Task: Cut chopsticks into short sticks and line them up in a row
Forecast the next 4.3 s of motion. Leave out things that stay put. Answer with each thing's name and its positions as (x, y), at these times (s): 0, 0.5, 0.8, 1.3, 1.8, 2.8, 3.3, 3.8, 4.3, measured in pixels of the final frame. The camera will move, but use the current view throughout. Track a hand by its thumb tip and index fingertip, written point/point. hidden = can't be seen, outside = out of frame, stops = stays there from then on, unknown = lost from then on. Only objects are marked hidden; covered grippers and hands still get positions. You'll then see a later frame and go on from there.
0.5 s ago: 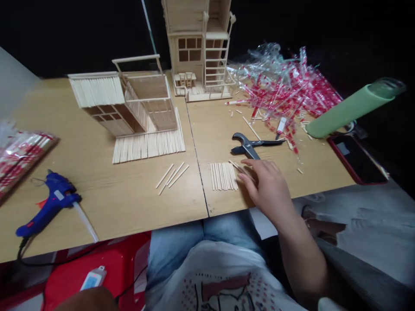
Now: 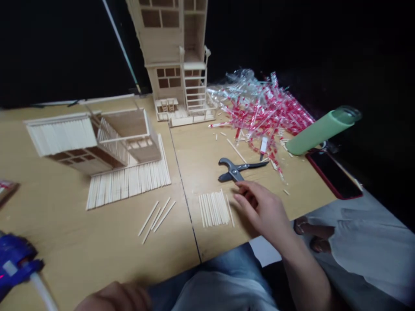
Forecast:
wooden chopstick piece: (236, 151) (231, 146) (239, 136) (188, 203) (179, 208) (204, 221) (208, 197) (187, 193) (194, 193)
short wooden stick: hidden hidden hidden (172, 213) (168, 228) (192, 246) (201, 210) (180, 204) (189, 201)
right hand: (237, 193)/(236, 184) (240, 152)/(238, 153) (243, 146)/(243, 150) (171, 233)/(176, 224) (169, 227)/(170, 231) (188, 268)/(189, 241) (193, 238)/(194, 218) (205, 205)/(210, 167) (243, 191)/(242, 168)

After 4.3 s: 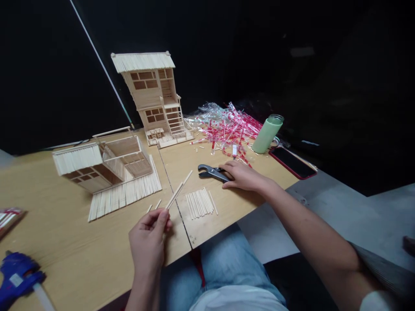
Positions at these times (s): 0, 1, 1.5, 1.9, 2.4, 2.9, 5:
black cutting pliers: (217, 174) (219, 185) (223, 180) (226, 180) (231, 172) (228, 171) (221, 174)
wooden chopstick piece: (179, 189) (196, 182) (200, 179) (206, 179) (199, 182) (151, 216) hidden
left hand: (169, 209)/(166, 213) (185, 194)/(185, 196) (190, 190)/(190, 192) (196, 189)/(196, 191) (190, 191)/(189, 193) (139, 236)/(138, 239) unknown
right hand: (222, 187)/(218, 169) (219, 199)/(224, 203) (224, 192)/(226, 199) (224, 192)/(236, 200) (226, 181)/(240, 192) (227, 182)/(235, 184) (225, 183)/(230, 178)

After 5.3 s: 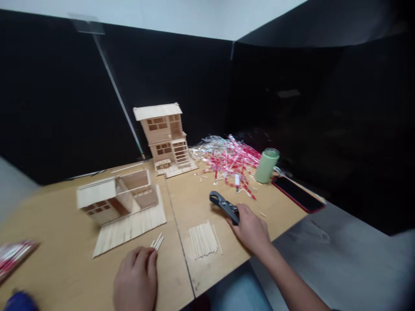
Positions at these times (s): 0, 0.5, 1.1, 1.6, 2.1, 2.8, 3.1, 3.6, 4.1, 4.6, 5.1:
black cutting pliers: (226, 207) (229, 214) (225, 214) (225, 201) (221, 197) (225, 201) stops
small bunch of short sticks: (157, 243) (155, 252) (153, 249) (154, 240) (156, 242) (159, 244) (160, 245) (162, 241) (194, 229) (192, 226) (183, 239)
row of short sticks: (204, 239) (204, 239) (204, 239) (204, 239) (204, 239) (204, 239) (201, 241) (209, 236) (206, 241) (202, 238) (197, 245)
left hand: (154, 251)/(154, 253) (153, 257)/(154, 255) (152, 254)/(151, 253) (156, 248)/(151, 243) (151, 256)/(151, 263) (148, 261)/(154, 263) (150, 259)/(153, 263) (153, 253)/(153, 259) (192, 237)/(187, 245) (190, 231)/(186, 239) (183, 246)/(182, 254)
right hand: (232, 217)/(235, 210) (231, 221)/(236, 221) (230, 220)/(233, 215) (227, 214)/(232, 198) (217, 204)/(226, 190) (194, 229)/(195, 205) (191, 272)/(179, 241) (204, 272)/(192, 237) (207, 255)/(200, 222) (199, 248)/(195, 216) (189, 249)/(185, 226)

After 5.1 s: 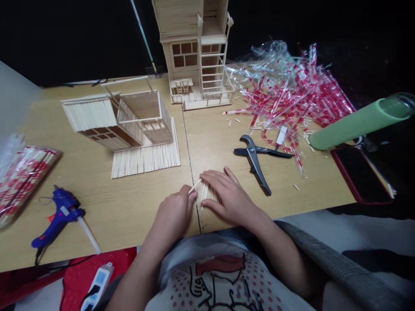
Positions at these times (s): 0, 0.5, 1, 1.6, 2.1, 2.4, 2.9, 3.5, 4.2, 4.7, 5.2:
small bunch of short sticks: (195, 187) (202, 198) (201, 186) (200, 188) hidden hidden hidden hidden hidden hidden hidden
row of short sticks: (208, 194) (215, 196) (217, 193) (219, 192) (219, 191) (219, 191) (217, 189) (221, 193) (219, 190) stops
clear plastic ruler: hidden hidden hidden hidden hidden hidden hidden hidden hidden (308, 141) (223, 170)
left hand: (194, 192)/(192, 196) (200, 205)/(201, 205) (200, 197)/(196, 194) (200, 186)/(198, 177) (202, 206)/(203, 197) (205, 205)/(208, 198) (208, 196)/(206, 176) (207, 206)/(202, 190) (200, 199)/(196, 184) (202, 197)/(198, 182) (200, 194)/(196, 179)
right hand: (201, 201)/(200, 177) (207, 223)/(200, 179) (211, 207)/(207, 175) (231, 197)/(232, 175) (241, 198)/(241, 185) (241, 198)/(241, 185) (241, 197)/(239, 185) (237, 198)/(236, 188) (281, 119)/(283, 125) (325, 121)/(322, 123) (259, 171)/(253, 170)

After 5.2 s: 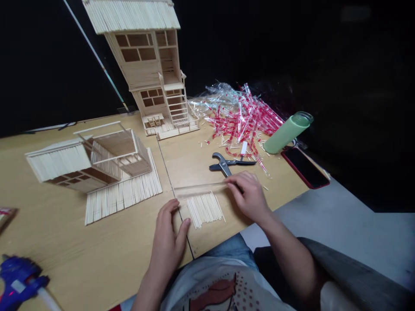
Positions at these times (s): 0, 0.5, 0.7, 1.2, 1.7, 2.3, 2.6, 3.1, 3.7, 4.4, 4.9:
clear plastic ruler: (202, 188) (189, 193) (193, 194) (203, 193) (206, 194) (215, 227) (214, 224) (215, 223) (216, 223) (210, 191) (211, 192)
left hand: (186, 218)/(179, 204) (166, 206)/(163, 194) (172, 202)/(175, 200) (182, 200)/(185, 201) (182, 205)/(185, 205) (191, 239)/(195, 235) (190, 237)/(194, 233) (190, 237)/(195, 233) (190, 240)/(194, 234) (186, 197)/(188, 197) (185, 196)/(188, 197)
right hand: (230, 183)/(226, 183) (215, 186)/(210, 188) (217, 186)/(213, 188) (226, 186)/(222, 188) (232, 189)/(226, 190) (242, 219)/(238, 220) (240, 214)/(236, 215) (241, 213)/(235, 214) (241, 214)/(237, 214) (231, 185)/(227, 186) (229, 195)/(225, 192)

